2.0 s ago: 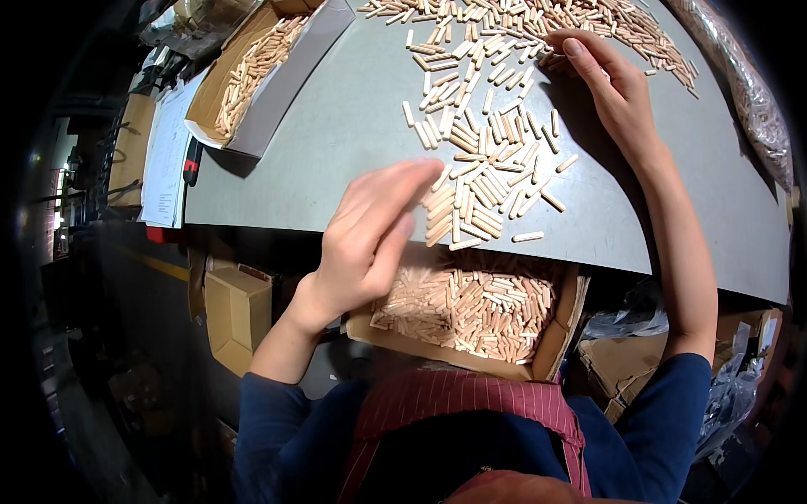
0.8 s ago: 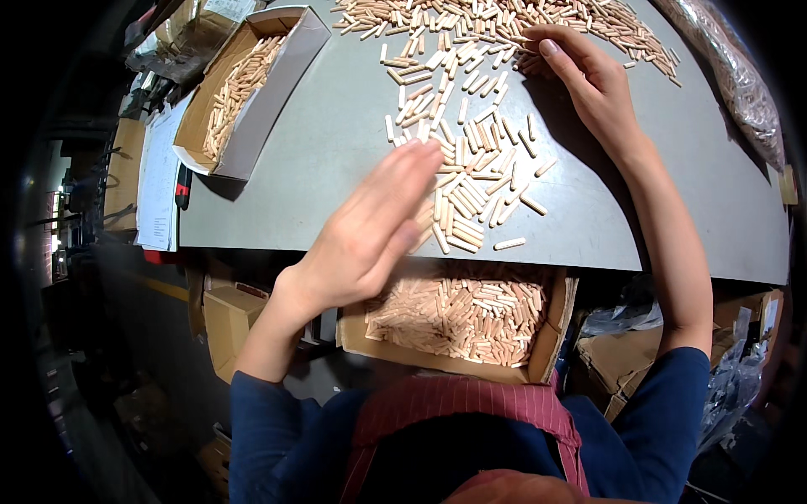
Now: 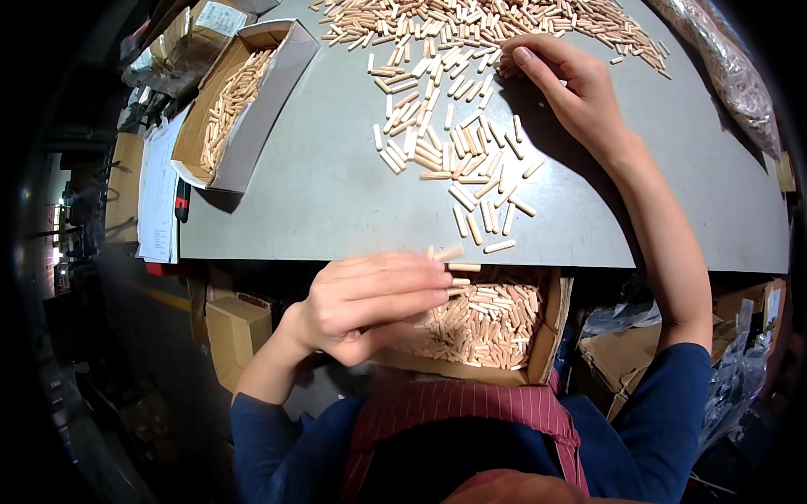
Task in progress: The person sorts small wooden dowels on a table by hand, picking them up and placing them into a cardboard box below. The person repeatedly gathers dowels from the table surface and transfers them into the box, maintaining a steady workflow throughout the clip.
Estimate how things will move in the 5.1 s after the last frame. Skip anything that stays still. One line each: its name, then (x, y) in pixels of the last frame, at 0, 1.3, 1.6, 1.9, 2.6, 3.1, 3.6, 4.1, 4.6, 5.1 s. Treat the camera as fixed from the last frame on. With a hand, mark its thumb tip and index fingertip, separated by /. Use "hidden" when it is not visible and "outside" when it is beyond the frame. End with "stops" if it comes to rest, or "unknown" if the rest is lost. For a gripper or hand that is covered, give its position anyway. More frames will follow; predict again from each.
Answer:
bunch of wooden dowels: (416, 132) (416, 132) (416, 142) (445, 158) (430, 198) (436, 194) hidden hidden hidden hidden
bunch of wooden dowels: hidden hidden hidden hidden hidden hidden (425, 75) (445, 69) (477, 86) (431, 154)
bunch of wooden dowels: hidden hidden hidden hidden hidden hidden hidden hidden (527, 79) (495, 89)
left hand: (419, 334)/(437, 292) (458, 328)/(490, 262) (419, 186)/(380, 107) (456, 222)/(450, 120) (350, 172)/(382, 134) (432, 110)/(470, 103) (464, 277)/(507, 245) (446, 107)/(409, 38) (511, 135)/(510, 61) (458, 245)/(470, 146)
right hand: (518, 57)/(509, 50) (520, 53)/(511, 46) (526, 49)/(516, 34) (522, 50)/(510, 44) (522, 50)/(512, 42) (518, 50)/(506, 43) (513, 55)/(504, 60) (555, 19)/(534, 14) (545, 25)/(513, 34) (478, 136)/(466, 75)

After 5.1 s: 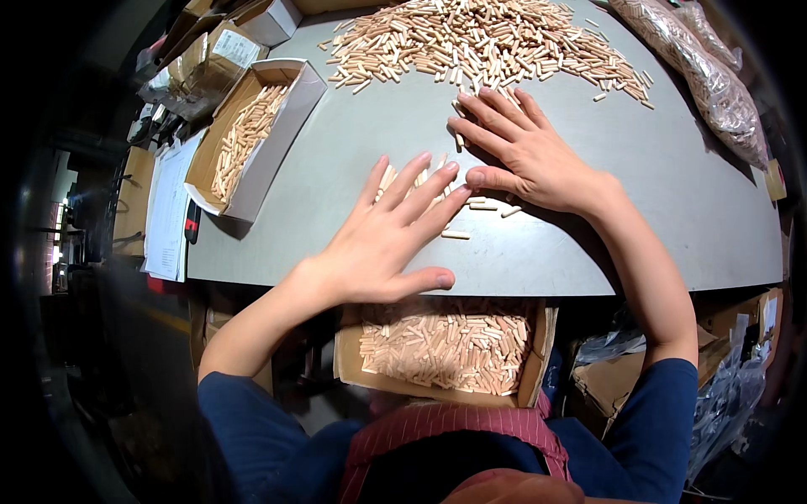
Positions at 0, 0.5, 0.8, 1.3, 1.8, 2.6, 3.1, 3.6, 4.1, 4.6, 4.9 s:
bunch of wooden dowels: (426, 195) (395, 211) (395, 212) (394, 215) (413, 238) (447, 247) hidden hidden hidden hidden hidden
bunch of wooden dowels: (485, 132) (500, 149) (495, 140) (495, 140) (495, 140) (495, 140) (495, 140) (494, 169) (483, 173) stops
left hand: (450, 279)/(461, 188) (387, 276)/(350, 166) (388, 260)/(348, 164) (346, 186)/(365, 146) (361, 223)/(398, 174) (418, 248)/(438, 194) (401, 218)/(407, 173) (436, 128)/(444, 102) (416, 120)/(434, 103) (415, 119)/(448, 120) (404, 107)/(434, 107)
right hand: (469, 178)/(460, 120) (499, 108)/(494, 70) (516, 89)/(510, 70) (533, 73)/(517, 63) (533, 73)/(515, 62) (555, 53)/(522, 61) (549, 55)/(519, 64) (505, 83)/(471, 93) (545, 60)/(513, 81) (542, 62)/(514, 86) (528, 73)/(501, 93)

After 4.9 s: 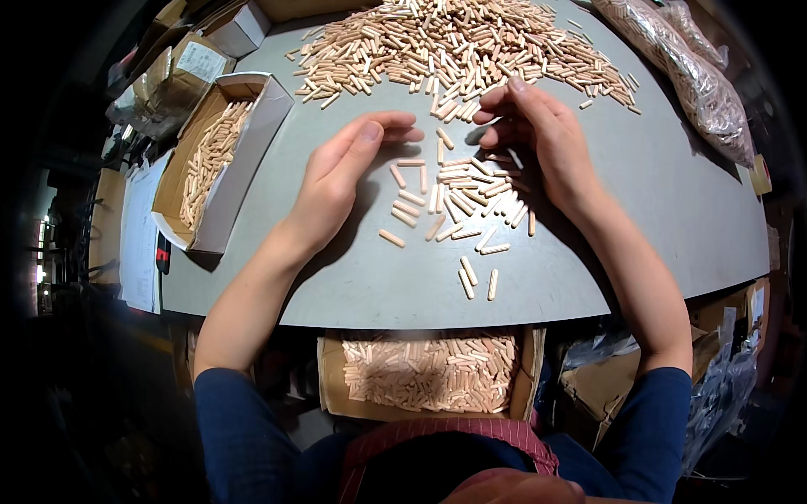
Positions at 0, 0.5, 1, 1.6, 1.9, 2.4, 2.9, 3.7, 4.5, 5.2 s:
bunch of wooden dowels: (469, 199) (469, 199) (469, 199) (469, 199) (469, 199) (469, 199) (469, 199) (458, 251) (493, 255) hidden
single wooden dowel: hidden hidden (452, 166) (453, 160) (464, 134) hidden hidden hidden hidden hidden
left hand: (378, 124)/(411, 121) (388, 128)/(416, 126) (402, 144)/(422, 133) (409, 166)/(423, 147) (408, 168)/(430, 153) (407, 163)/(433, 151) (402, 151)/(428, 149) (429, 202)/(460, 186) (467, 237)/(499, 193) (434, 389)/(473, 372)
right hand: (513, 82)/(483, 103) (517, 77)/(476, 114) (505, 90)/(488, 106) (468, 155)/(466, 149) (477, 129)/(469, 132) (484, 115)/(462, 135) (532, 78)/(496, 110) (514, 81)/(486, 130) (530, 62)/(485, 94) (555, 53)/(525, 78)

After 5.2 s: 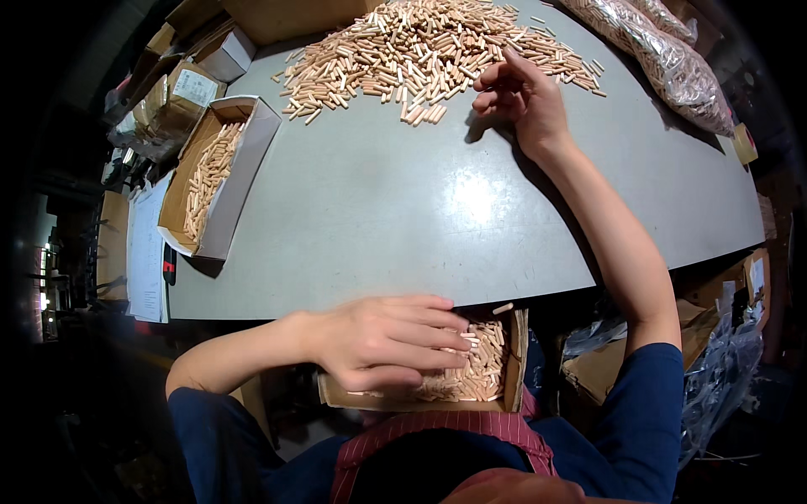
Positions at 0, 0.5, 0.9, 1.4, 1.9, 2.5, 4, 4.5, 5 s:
bunch of wooden dowels: hidden hidden hidden hidden hidden hidden (334, 92) (367, 128) (379, 163)
left hand: (419, 370)/(456, 353) (442, 98)/(437, 60) (396, 107)/(387, 106) (223, 118)/(218, 110) (323, 91)/(299, 69) (315, 99)/(317, 93) (316, 44)/(336, 49) (347, 82)/(356, 87) (374, 119)/(377, 102)
right hand: (508, 50)/(485, 77) (510, 53)/(493, 61) (498, 64)/(489, 65) (479, 76)/(470, 79) (494, 66)/(486, 61) (483, 78)/(472, 79) (482, 69)/(468, 88) (441, 111)/(437, 117) (435, 150)/(424, 137)

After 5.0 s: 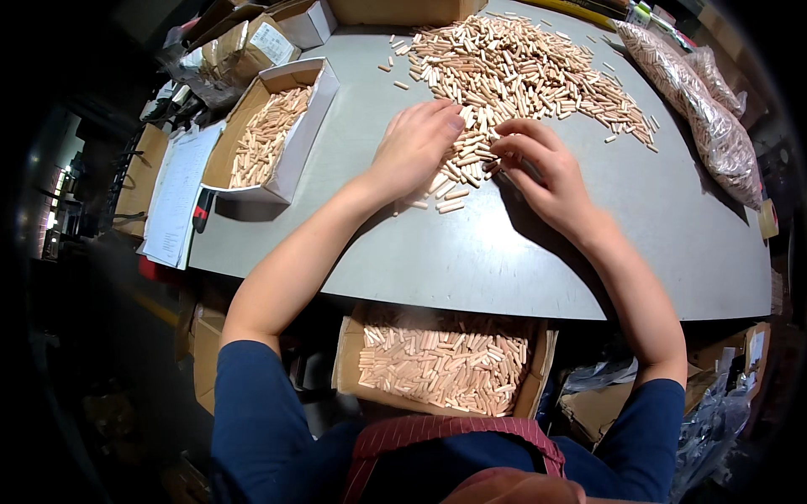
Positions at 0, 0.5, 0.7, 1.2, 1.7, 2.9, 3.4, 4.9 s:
bunch of wooden dowels: (456, 164) (464, 166) (464, 166) (430, 164) (437, 192) (452, 219) stops
left hand: (456, 122)/(455, 107) (460, 120)/(459, 103) (480, 156)/(472, 141) (279, 59)/(268, 59) (440, 122)/(422, 89) (456, 164)/(454, 159) (302, 79)/(297, 72) (437, 137)/(427, 105)
right hand: (506, 165)/(500, 151) (507, 159)/(506, 153) (506, 161)/(503, 152) (462, 213)/(454, 148) (466, 286)/(438, 198) (519, 157)/(525, 143) (531, 150)/(523, 135) (546, 178)/(519, 172)

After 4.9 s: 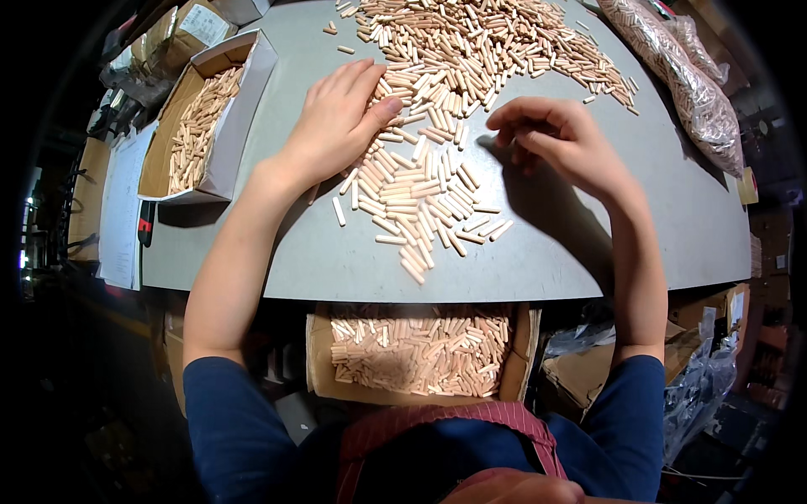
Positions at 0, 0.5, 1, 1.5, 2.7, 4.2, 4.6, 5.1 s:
bunch of wooden dowels: (416, 192) (416, 192) (405, 219) (409, 236) (397, 251) (381, 216) (411, 239) (411, 239)
left hand: (391, 104)/(377, 68) (393, 105)/(379, 65) (399, 109)/(381, 67) (400, 109)/(383, 64) (401, 102)/(374, 61) (345, 41)/(388, 46) (353, 43)/(383, 45) (358, 49)/(383, 48)
right hand: (520, 143)/(488, 137) (510, 267)/(481, 265) (505, 194)/(470, 193) (503, 225)/(455, 223) (453, 269)/(426, 247) (427, 304)/(385, 199) (486, 245)/(457, 158) (534, 160)/(457, 174)

